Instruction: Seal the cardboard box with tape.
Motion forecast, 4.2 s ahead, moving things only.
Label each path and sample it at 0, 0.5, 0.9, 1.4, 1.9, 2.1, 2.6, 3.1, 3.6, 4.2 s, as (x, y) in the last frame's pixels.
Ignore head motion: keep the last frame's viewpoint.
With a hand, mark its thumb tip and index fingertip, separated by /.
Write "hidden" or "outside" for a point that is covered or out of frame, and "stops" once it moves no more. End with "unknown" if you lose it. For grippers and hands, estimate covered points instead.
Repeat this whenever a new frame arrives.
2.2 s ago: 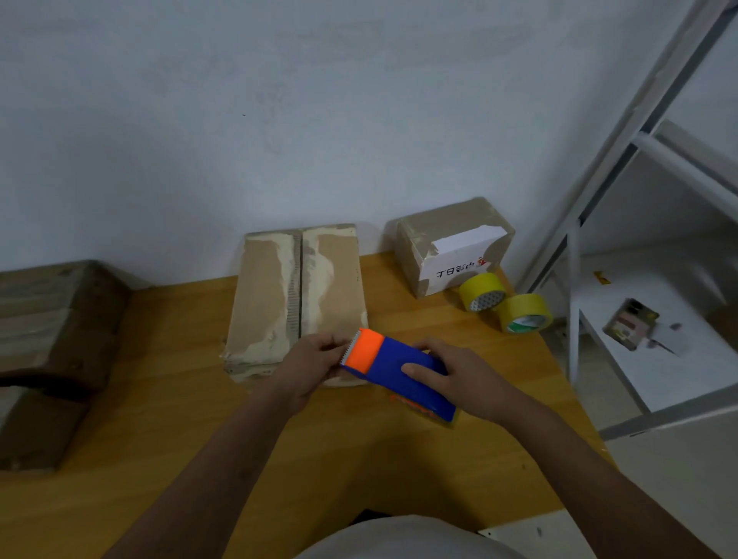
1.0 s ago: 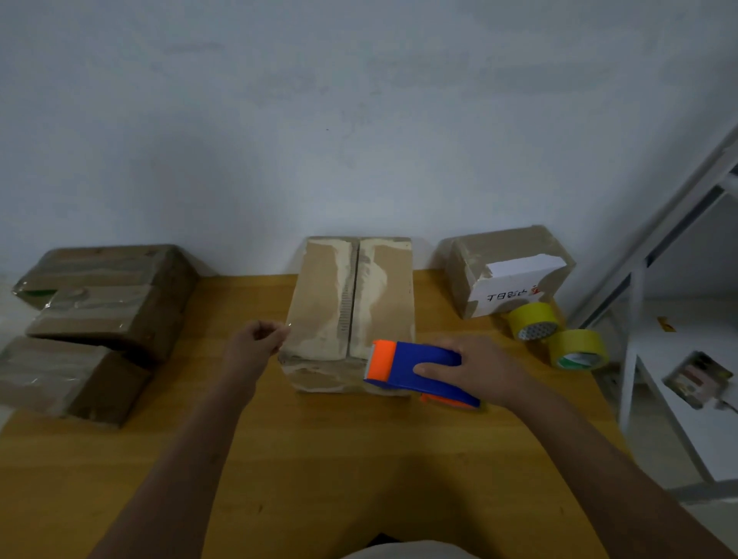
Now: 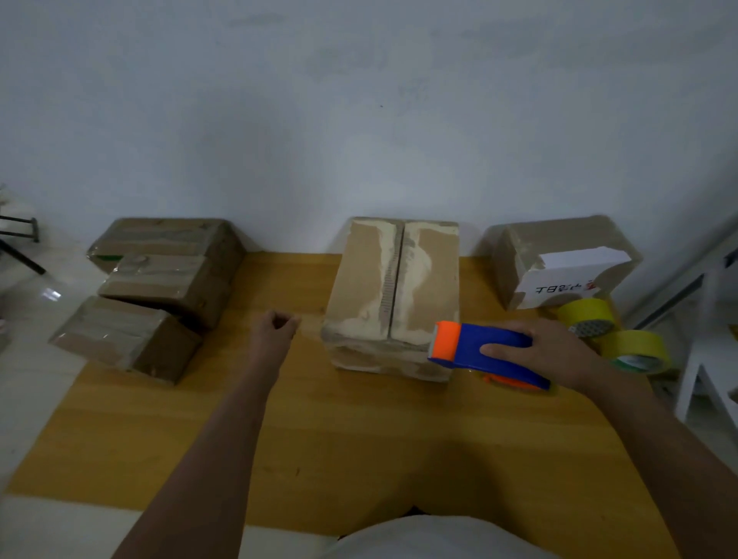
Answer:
blue and orange tape dispenser: (488, 354) (490, 356) (487, 353) (487, 356) (489, 356) (492, 355) (553, 368) (556, 366) (547, 366) (589, 392)
left hand: (298, 315)/(293, 324) (329, 325)/(301, 328) (329, 326)/(303, 332) (344, 313)/(300, 286) (401, 326)/(396, 294) (397, 328)/(392, 292) (400, 327)/(392, 292) (401, 326)/(393, 291) (430, 320)/(420, 284) (471, 345)/(476, 316)
right hand: (485, 347)/(480, 331) (485, 348)/(479, 331) (485, 348)/(483, 330) (480, 347)/(481, 332) (486, 348)/(484, 330) (492, 351)/(485, 330) (556, 363)/(546, 338) (560, 361)/(553, 337) (548, 360)/(541, 338) (593, 393)/(588, 363)

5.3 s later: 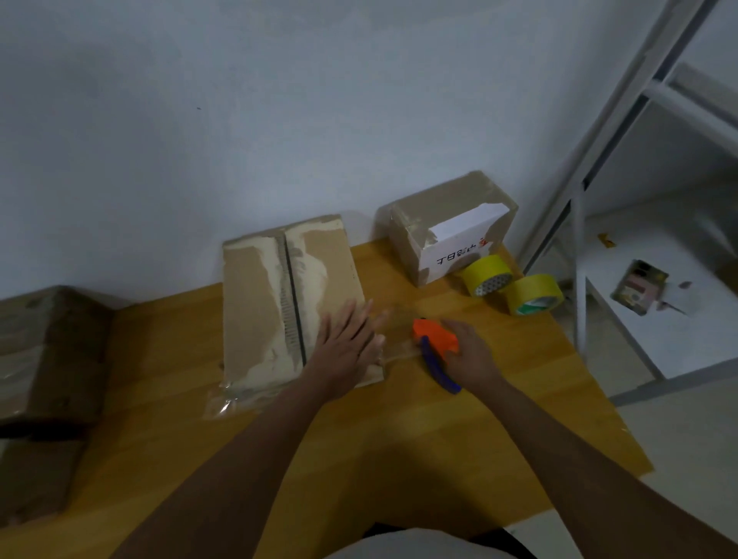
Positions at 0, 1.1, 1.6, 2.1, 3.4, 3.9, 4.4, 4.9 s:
left hand: (379, 338)/(383, 309) (377, 338)/(384, 312) (377, 338)/(384, 313) (364, 322)/(368, 294) (383, 356)/(378, 313) stops
right hand: (445, 347)/(444, 322) (431, 341)/(433, 354) (430, 335)/(430, 347) (435, 342)/(433, 361) (431, 322)/(427, 337) (380, 317)/(381, 330) (385, 336)/(378, 323) (371, 334)/(367, 316)

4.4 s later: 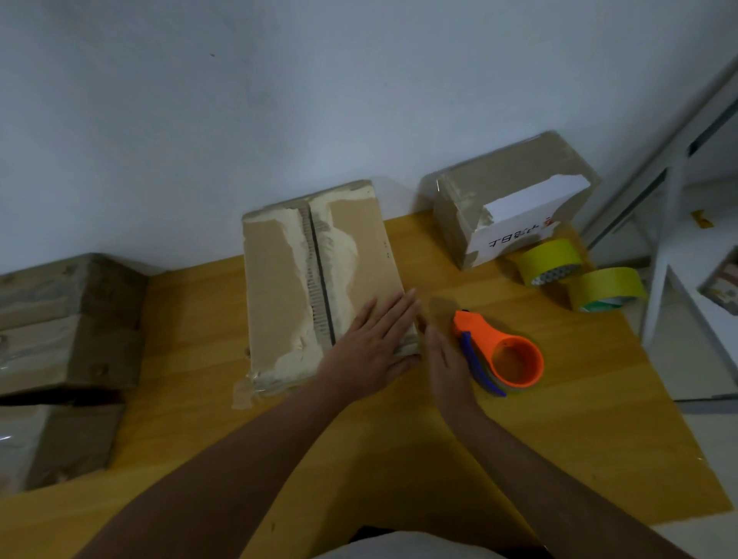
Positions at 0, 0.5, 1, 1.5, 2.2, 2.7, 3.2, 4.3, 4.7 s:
cardboard box with torn flaps: (323, 284) (323, 284) (323, 284) (323, 284) (323, 284) (323, 284) (323, 284) (320, 293) (303, 323)
left hand: (417, 357)/(415, 304) (414, 357)/(414, 303) (392, 353)/(391, 293) (221, 375)/(253, 379) (240, 374)/(248, 380) (258, 361)/(258, 356) (271, 383)/(258, 335) (338, 360)/(322, 296) (315, 368)/(305, 320)
right hand: (423, 333)/(416, 316) (407, 331)/(404, 308) (404, 328)/(420, 296) (296, 392)/(267, 365) (294, 385)/(259, 360) (286, 389)/(259, 362) (312, 375)/(262, 359) (385, 341)/(404, 302) (387, 308)/(427, 276)

